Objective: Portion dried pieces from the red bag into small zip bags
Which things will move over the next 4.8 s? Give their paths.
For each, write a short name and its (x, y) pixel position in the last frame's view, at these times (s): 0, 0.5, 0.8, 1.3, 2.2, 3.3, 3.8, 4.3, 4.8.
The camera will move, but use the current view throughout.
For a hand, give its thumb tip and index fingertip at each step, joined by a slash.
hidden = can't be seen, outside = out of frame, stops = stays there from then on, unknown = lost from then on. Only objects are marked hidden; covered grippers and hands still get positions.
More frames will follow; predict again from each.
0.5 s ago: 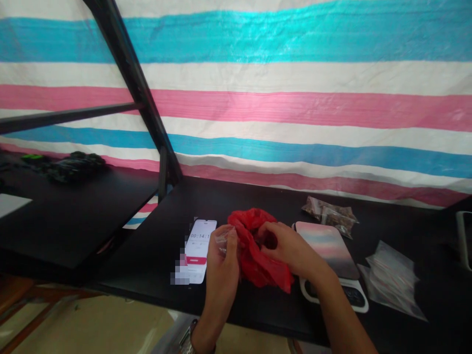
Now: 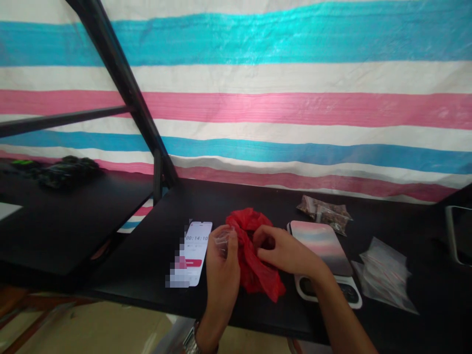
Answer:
small clear plastic scoop cup: (265, 242) (261, 225) (250, 229) (269, 238) (274, 236) (273, 231) (252, 245) (249, 249) (255, 231)
small clear zip bag: (223, 243) (246, 245) (242, 247) (229, 252) (224, 276) (253, 298) (218, 290) (209, 280) (247, 270)
red plastic bag of dried pieces: (253, 253) (257, 249) (257, 249) (257, 249) (254, 239) (252, 241) (240, 243) stops
left hand: (234, 228)/(229, 227) (254, 241)/(245, 227) (250, 242)/(244, 226) (240, 241)/(230, 230) (240, 260)/(233, 254) (265, 293)/(263, 278) (235, 271)/(233, 266) (224, 259)/(218, 255) (260, 266)/(248, 243)
right hand: (260, 253)/(255, 248) (270, 228)/(265, 220) (260, 239)/(249, 230) (275, 243)/(269, 240) (273, 245)/(270, 241) (270, 236)/(269, 231) (250, 249)/(246, 246) (247, 249)/(246, 249) (260, 230)/(260, 228)

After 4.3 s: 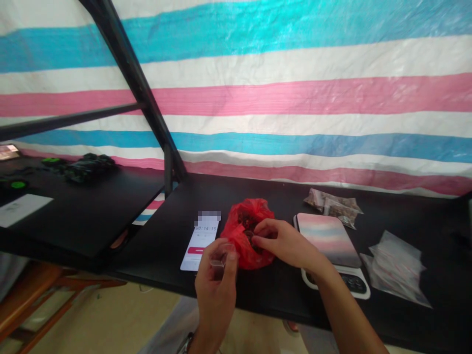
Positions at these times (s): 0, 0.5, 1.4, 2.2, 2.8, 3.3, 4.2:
small clear plastic scoop cup: (255, 239) (262, 222) (247, 228) hidden hidden (261, 235) (261, 235)
small clear zip bag: (218, 265) (254, 257) (244, 247) (246, 245) (324, 235) (334, 239) (334, 239)
left hand: (231, 247)/(226, 243) (266, 253)/(254, 232) (254, 237)/(244, 222) (241, 247)/(239, 214) (293, 235)/(294, 214) (308, 252)/(324, 247) (315, 295)/(334, 293)
right hand: (253, 238)/(253, 238) (266, 220)/(266, 218) (255, 235)/(248, 227) (256, 225)/(247, 223) (329, 218)/(327, 223) (357, 215)/(347, 213) (334, 211)/(326, 211)

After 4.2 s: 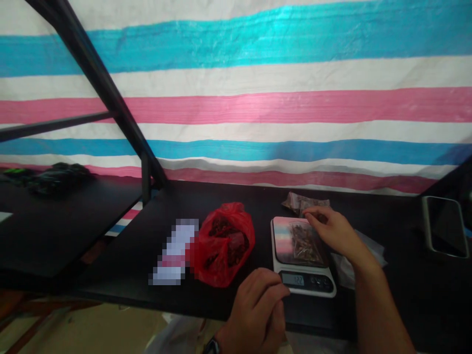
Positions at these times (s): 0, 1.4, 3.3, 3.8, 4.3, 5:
small clear zip bag: (305, 242) (267, 241) (243, 233) (300, 224) (280, 247) (226, 266)
left hand: (277, 300)/(293, 296) (257, 249)/(254, 233) (239, 241)/(241, 232) (259, 246)/(266, 248) (281, 263)/(272, 238) (229, 259)/(239, 266)
right hand: (305, 214)/(300, 214) (265, 217)/(266, 225) (245, 221)/(247, 224) (306, 207)/(309, 217) (286, 223)/(286, 229) (232, 250)/(233, 255)

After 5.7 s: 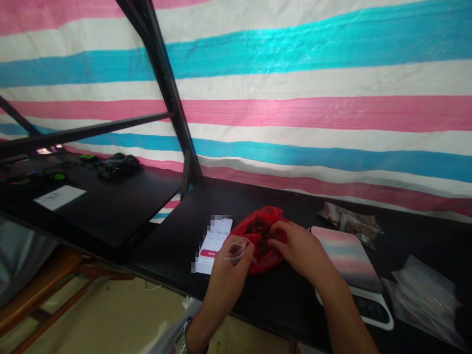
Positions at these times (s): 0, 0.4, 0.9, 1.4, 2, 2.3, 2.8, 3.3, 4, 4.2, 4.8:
small clear plastic scoop cup: (275, 239) (274, 235) (261, 234) (281, 228) (264, 232) (257, 236) (282, 226) (276, 233) (271, 227) (259, 233) (281, 233)
small clear zip bag: (235, 254) (227, 253) (237, 252) (251, 256) (259, 251) (254, 252) (245, 248) (242, 256) (258, 252) (255, 251) (244, 248)
red plastic bag of dried pieces: (258, 239) (257, 239) (258, 235) (270, 237) stops
left hand: (253, 243)/(250, 252) (241, 240)/(237, 243) (252, 241)/(249, 250) (266, 237)/(259, 246) (275, 242)/(270, 245) (270, 246)/(269, 240) (264, 236)/(258, 240) (257, 245)/(252, 249) (270, 243)/(266, 240) (269, 244)/(267, 245) (257, 232)/(247, 233)
right hand: (272, 240)/(269, 235) (267, 235)/(265, 223) (261, 238)/(251, 227) (281, 227)/(274, 222) (267, 243)/(260, 222) (266, 243)/(252, 230) (278, 229)/(275, 220) (275, 238)/(270, 229) (271, 236)/(267, 218) (263, 244)/(256, 226) (277, 231)/(272, 226)

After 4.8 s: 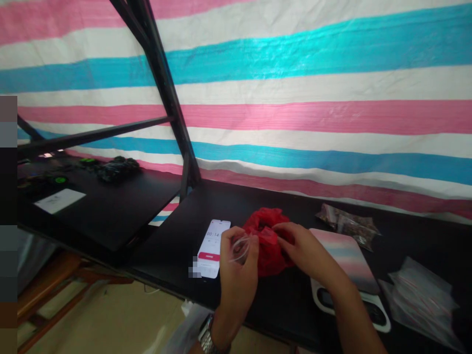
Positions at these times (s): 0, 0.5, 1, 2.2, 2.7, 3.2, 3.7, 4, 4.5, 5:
small clear zip bag: (240, 251) (279, 252) (346, 256) (351, 255) (341, 256) (317, 252) (300, 249) (297, 247) (327, 211) (318, 219)
red plastic bag of dried pieces: (266, 242) (266, 242) (266, 242) (266, 242) (266, 242) (266, 242) (266, 242) (266, 242) (275, 236) (266, 243)
left hand: (254, 235)/(245, 236) (264, 245)/(266, 246) (320, 283)/(333, 289) (304, 276)/(321, 271) (297, 275)/(314, 273) (304, 249)/(303, 241) (293, 240)/(293, 241) (291, 240)/(295, 247) (273, 242)/(275, 224) (247, 256)/(262, 261)
right hand: (275, 233)/(270, 229) (289, 237)/(288, 241) (351, 236)/(346, 236) (371, 224)/(363, 226) (346, 237)/(342, 240) (316, 239)/(313, 248) (300, 241)/(300, 246) (295, 242)/(293, 246) (326, 209)/(323, 211) (280, 233)/(275, 230)

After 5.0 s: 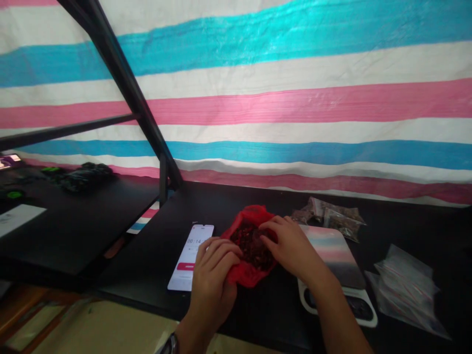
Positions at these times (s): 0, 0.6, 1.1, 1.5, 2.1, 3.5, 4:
small clear zip bag: hidden hidden (399, 275) (403, 274) (271, 240) (244, 249) (244, 247)
left hand: (226, 265)/(241, 270) (246, 297)/(266, 285) (254, 288)/(274, 264) (260, 275)/(270, 270) (244, 258)/(252, 251) (242, 245)/(240, 261) (233, 251)/(237, 256)
right hand: (265, 234)/(259, 231) (266, 246)/(258, 233) (385, 248)/(386, 252) (399, 268)/(398, 275) (281, 230)/(269, 236) (249, 251)/(248, 250) (245, 246)/(252, 247)

